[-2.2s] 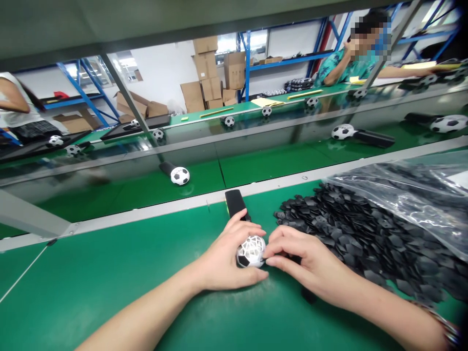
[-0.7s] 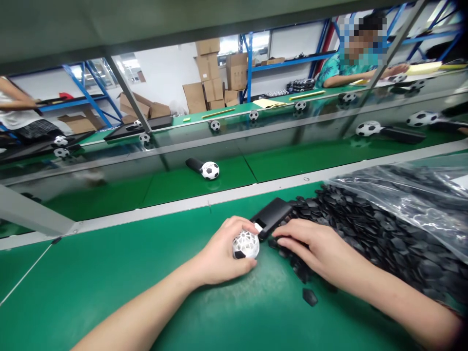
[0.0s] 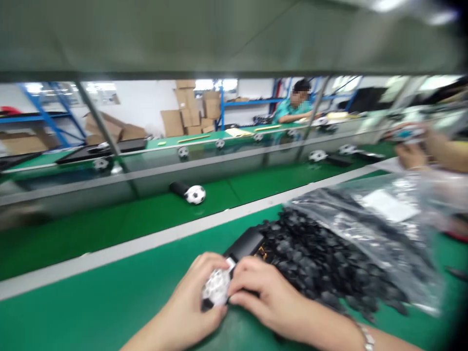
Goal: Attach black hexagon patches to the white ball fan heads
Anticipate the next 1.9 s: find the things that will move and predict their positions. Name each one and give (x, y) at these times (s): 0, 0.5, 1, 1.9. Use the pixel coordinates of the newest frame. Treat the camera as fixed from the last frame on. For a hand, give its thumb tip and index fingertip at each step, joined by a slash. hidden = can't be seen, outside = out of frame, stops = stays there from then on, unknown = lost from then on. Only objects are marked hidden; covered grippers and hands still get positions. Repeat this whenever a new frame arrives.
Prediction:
black plastic patch: (229, 297) hidden hidden (228, 286)

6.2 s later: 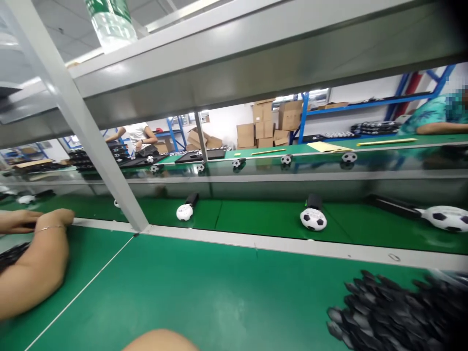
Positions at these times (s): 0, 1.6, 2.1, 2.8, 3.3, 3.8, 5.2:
soccer ball handheld fan: (185, 211) (185, 211) (185, 211) (234, 212) (259, 259) (293, 305) (317, 309)

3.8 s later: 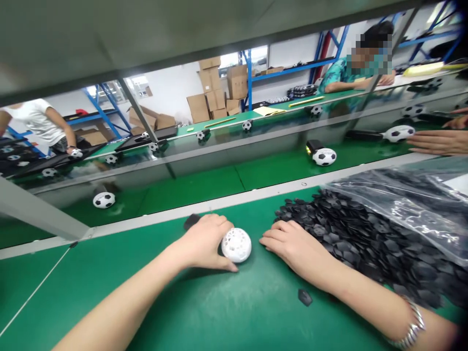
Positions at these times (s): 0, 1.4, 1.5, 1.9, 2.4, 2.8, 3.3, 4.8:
soccer ball handheld fan: (235, 244) (250, 239) stops
black plastic patch: hidden (270, 242) (269, 248) (261, 258) (259, 256) (256, 256) (241, 249) (244, 252)
left hand: (236, 270)/(235, 235) (253, 257)/(250, 220) (253, 257)/(250, 219) (262, 263)/(255, 222) (263, 261)/(259, 226) (248, 259)/(256, 226) (228, 242)/(257, 225) (266, 264)/(260, 227)
right hand: (268, 246)/(261, 246) (279, 243)/(267, 243) (274, 248)/(268, 249) (267, 254)/(266, 262) (265, 254)/(269, 259) (275, 243)/(279, 238) (286, 239)/(280, 238) (267, 253)/(267, 253)

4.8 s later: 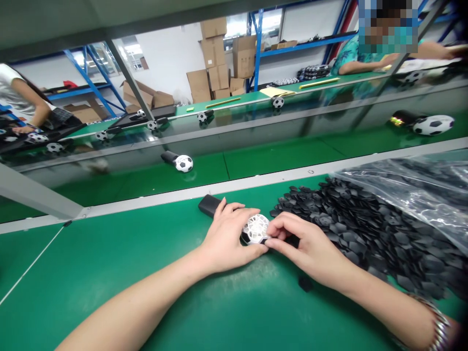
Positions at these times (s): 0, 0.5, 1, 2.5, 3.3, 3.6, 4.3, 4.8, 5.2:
soccer ball handheld fan: (254, 229) (253, 226) (251, 230) (252, 236) (254, 239) (252, 237) (244, 222) (249, 232) (252, 235)
black plastic patch: (265, 241) (262, 237) (251, 241) (243, 245) hidden hidden hidden hidden hidden
black plastic patch: hidden hidden hidden (270, 237) (261, 249) (257, 247) (237, 232) (241, 242) (243, 245)
left hand: (268, 250)/(262, 214) (264, 244)/(260, 212) (250, 248)/(260, 212) (266, 259)/(268, 226) (269, 256)/(273, 231) (258, 254)/(266, 225) (251, 237)/(253, 211) (252, 247)/(261, 221) (253, 248)/(264, 224)
right hand: (270, 240)/(270, 240) (265, 234)/(271, 238) (278, 232)/(277, 234) (274, 236)/(271, 240) (264, 246)/(271, 251) (271, 230)/(276, 234) (280, 237)/(274, 238) (272, 240)/(267, 245) (266, 235)/(265, 241)

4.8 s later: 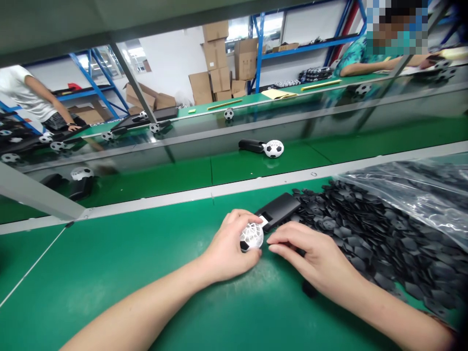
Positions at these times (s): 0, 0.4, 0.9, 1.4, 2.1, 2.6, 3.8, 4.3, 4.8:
soccer ball handheld fan: (252, 235) (254, 238) (253, 233) (243, 221) (241, 222) (248, 231) (255, 241) (253, 243) (258, 241)
black plastic patch: (244, 246) (246, 249) (244, 244) (235, 232) (234, 232) (238, 240) (245, 248) (247, 251) (253, 251)
black plastic patch: (269, 244) (266, 242) (294, 287) stops
black plastic patch: hidden hidden hidden hidden hidden (283, 229) (263, 250) (268, 248) (271, 247)
left hand: (255, 251)/(264, 224) (256, 252)/(267, 228) (258, 250)/(265, 223) (247, 231)/(248, 209) (245, 234)/(250, 211) (250, 247)/(258, 222) (270, 262)/(269, 235) (269, 261)/(271, 233) (273, 267)/(267, 227)
right hand: (275, 244)/(270, 249) (269, 239)/(268, 245) (283, 246)/(287, 254) (285, 232)/(279, 229) (286, 235)/(289, 238) (284, 232)/(285, 234) (274, 252)/(263, 253) (268, 249)/(267, 247) (270, 248)/(271, 244)

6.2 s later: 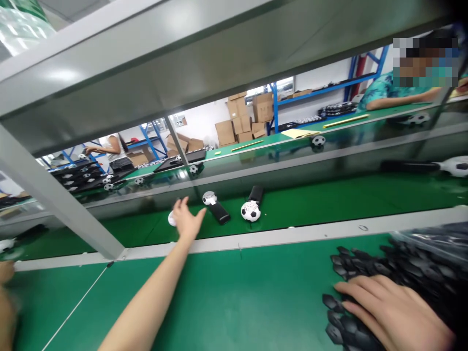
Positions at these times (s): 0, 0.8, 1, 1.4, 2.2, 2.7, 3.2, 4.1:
soccer ball handheld fan: (174, 216) (234, 277) (246, 282) (264, 281) (304, 306) (303, 306) (302, 305) (299, 302)
black plastic patch: hidden hidden hidden hidden (329, 303) (327, 324) (313, 331) (301, 317)
left hand: (205, 211)/(190, 200) (239, 286)/(231, 256) (239, 299)/(251, 259) (249, 297)/(255, 266) (309, 340)/(295, 271) (310, 340)/(296, 271) (325, 342)/(297, 272) (283, 314)/(297, 272)
right hand: (340, 306)/(336, 293) (345, 298)/(334, 298) (350, 297)/(330, 285) (348, 294)/(332, 282) (342, 304)/(332, 302) (335, 328)/(324, 327) (322, 329)/(326, 343) (331, 299)/(323, 288)

